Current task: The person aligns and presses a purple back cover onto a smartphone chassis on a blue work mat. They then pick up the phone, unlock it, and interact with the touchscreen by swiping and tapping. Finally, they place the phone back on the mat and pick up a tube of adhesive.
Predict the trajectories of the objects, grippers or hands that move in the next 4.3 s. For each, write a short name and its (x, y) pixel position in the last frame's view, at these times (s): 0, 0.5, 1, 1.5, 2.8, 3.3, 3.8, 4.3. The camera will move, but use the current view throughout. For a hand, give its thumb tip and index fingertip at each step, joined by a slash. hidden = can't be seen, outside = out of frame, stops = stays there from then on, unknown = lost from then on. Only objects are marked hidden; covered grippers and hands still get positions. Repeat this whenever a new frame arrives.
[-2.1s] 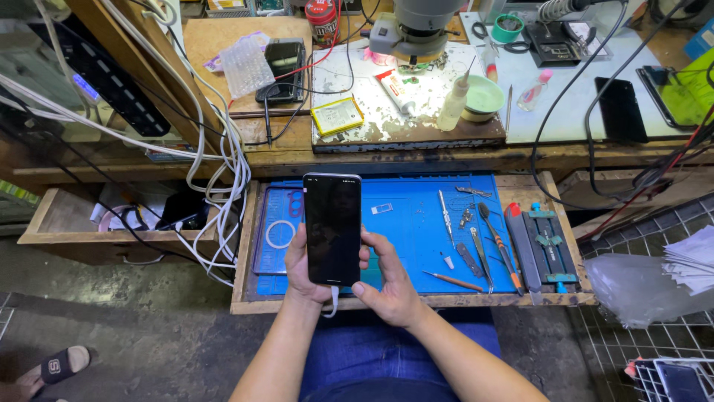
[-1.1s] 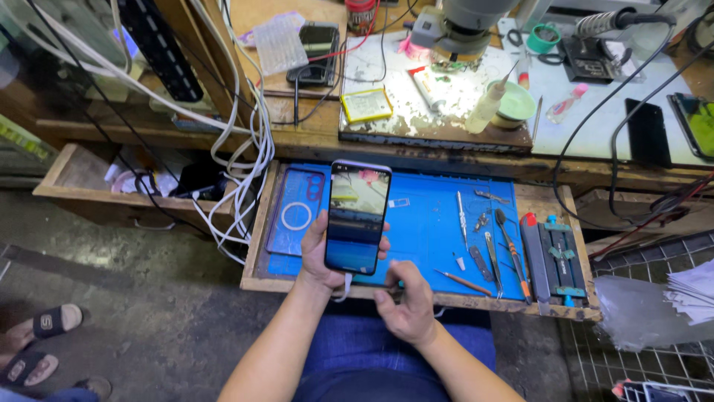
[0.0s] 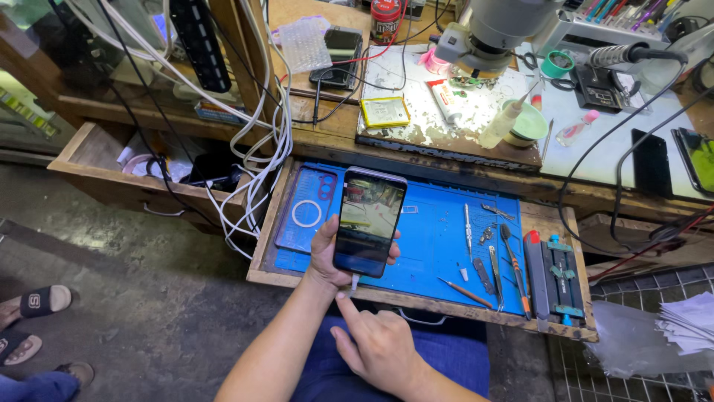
white charging cable: (354, 285) (352, 283) (349, 289) (345, 295) stops
right hand: (335, 334)/(339, 295) (340, 330)/(346, 292) (349, 305)/(361, 262) (349, 291)/(362, 248) (349, 299)/(358, 261) (345, 311)/(355, 271) (352, 282)/(363, 243) (350, 262)/(363, 221)

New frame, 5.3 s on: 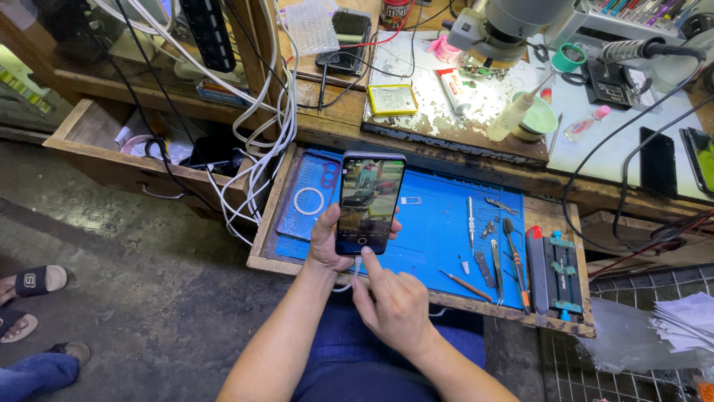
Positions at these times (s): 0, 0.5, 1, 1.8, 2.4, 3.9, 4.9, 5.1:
purple smartphone: (369, 203) (369, 204) (372, 204) (412, 198) (410, 226) (410, 216) (412, 224) (412, 228)
white charging cable: (354, 275) (354, 277) (356, 276) (332, 272) (316, 269) hidden hidden hidden
left hand: (332, 206)/(386, 197) (332, 204)/(385, 196) (334, 204)/(387, 196) (400, 225)/(401, 211) (411, 253)/(396, 223) (411, 240)/(391, 216) (417, 244)/(397, 225) (416, 252)/(397, 232)
right hand: (355, 281)/(364, 247) (364, 278)/(375, 244) (371, 281)/(381, 251) (390, 281)/(404, 252) (414, 289)/(427, 264) (437, 241)/(446, 220) stops

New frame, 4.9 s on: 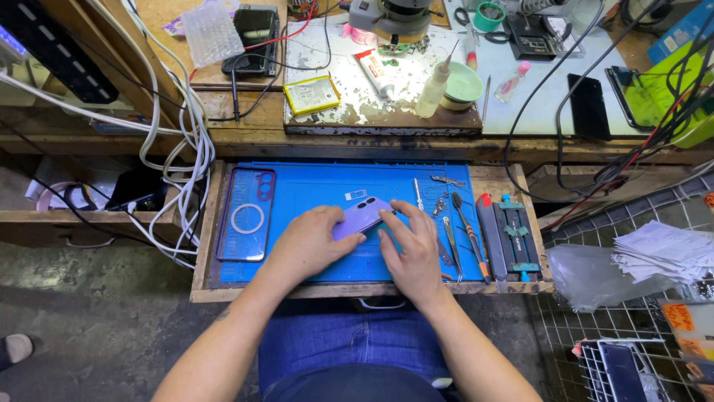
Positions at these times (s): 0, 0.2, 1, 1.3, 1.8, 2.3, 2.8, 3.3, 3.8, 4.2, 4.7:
purple smartphone: (353, 221) (354, 225) (349, 206) (348, 206) (348, 206) (347, 204) (350, 201) stops
left hand: (362, 240)/(341, 224) (363, 249)/(342, 231) (354, 219)/(337, 214) (353, 218)/(338, 215) (354, 219)/(336, 216) (352, 218)/(336, 217) (347, 213)/(335, 215) stops
right hand: (381, 234)/(384, 211) (383, 236)/(385, 214) (331, 286)/(322, 256) (320, 277)/(314, 243) (319, 274)/(309, 244) (360, 266)/(357, 235) (360, 253)/(361, 224) (314, 294)/(315, 252) (300, 299)/(303, 246) (299, 292)/(299, 244) (299, 294)/(298, 249)

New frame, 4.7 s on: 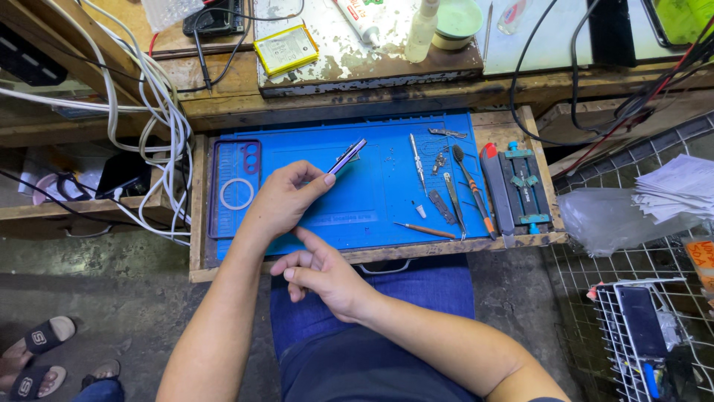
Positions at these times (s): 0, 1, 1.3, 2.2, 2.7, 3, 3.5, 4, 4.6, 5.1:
purple smartphone: (337, 165) (341, 170) (339, 168) (337, 165) (341, 177) (337, 222) (334, 225) (335, 206) (333, 201) (321, 198)
white charging cable: hidden hidden hidden hidden hidden (266, 257) (260, 271) (246, 264) (271, 274) (299, 289)
left hand: (331, 181)/(324, 184) (334, 184)/(324, 186) (335, 186)/(325, 185) (332, 181)/(324, 183) (334, 190)/(332, 195) (329, 201)/(347, 220) (328, 208)/(343, 221) (328, 235)/(324, 178) (335, 238)/(333, 181) (303, 201)/(338, 198)
right hand: (291, 271)/(287, 224) (296, 256)/(295, 211) (295, 260)/(295, 211) (294, 261)/(291, 218) (365, 220)/(365, 192) (378, 205)/(374, 167) (373, 194)/(367, 170) (362, 176)/(360, 159) (377, 152)/(364, 146) (316, 248)/(315, 189)

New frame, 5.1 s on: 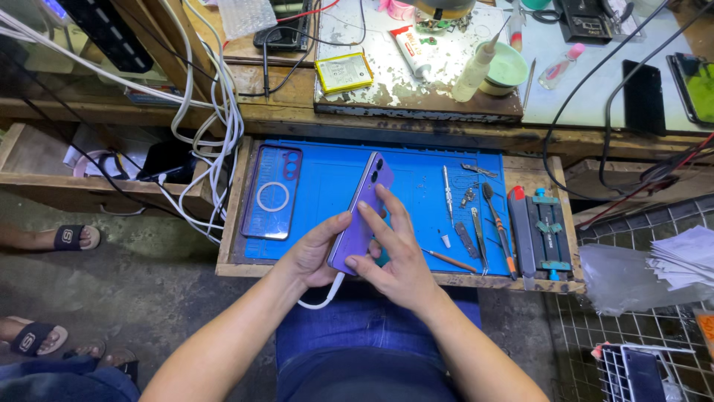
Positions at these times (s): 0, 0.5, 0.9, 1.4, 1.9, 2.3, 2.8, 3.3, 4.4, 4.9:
purple smartphone: (361, 214) (358, 217) (368, 228) (374, 240) (372, 238) (366, 228) (370, 231) (368, 224) (350, 224) (360, 210)
white charging cable: (328, 298) (331, 304) (336, 313) (334, 321) (336, 318) (339, 316) (341, 318) (342, 312) (328, 315) hidden
left hand: (344, 214)/(375, 217) (343, 222)/(372, 217) (369, 251)/(382, 208) (364, 267)/(390, 226) (371, 258)/(386, 221) (366, 250)/(379, 215) (366, 257)/(383, 219) (369, 250)/(378, 207) (314, 232)/(381, 215) (356, 256)/(350, 187)
right hand: (349, 261)/(360, 205) (349, 268)/(357, 211) (364, 265)/(387, 203) (360, 284)/(401, 195) (359, 275)/(388, 205) (355, 286)/(366, 237) (351, 292)/(374, 231) (356, 279)/(376, 208) (325, 338)/(325, 289) (392, 282)/(399, 251)

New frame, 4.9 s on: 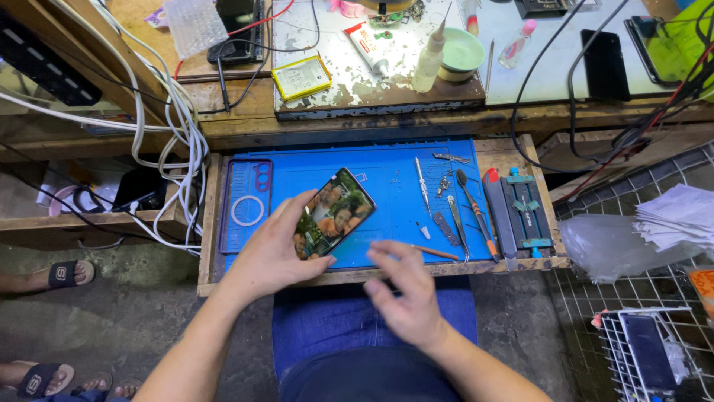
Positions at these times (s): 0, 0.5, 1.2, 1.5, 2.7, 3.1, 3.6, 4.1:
purple smartphone: (329, 217) (346, 219) (341, 197) (331, 214) (319, 235) (313, 238) (324, 231) (331, 228)
white charging cable: hidden hidden (246, 239) (238, 260) hidden hidden hidden hidden
left hand: (331, 263)/(316, 195) (321, 241)/(340, 190) (322, 212)/(332, 180) (327, 236)/(330, 220) (312, 267)/(299, 231) (314, 263)/(302, 234) (296, 270)/(286, 241) (308, 260)/(297, 229)
right hand: (368, 284)/(372, 253) (375, 204)/(369, 178) (374, 186)/(368, 173) (381, 216)/(372, 206) (346, 251)/(331, 208) (327, 257)/(310, 218) (359, 243)/(347, 203) (411, 194)/(411, 169)

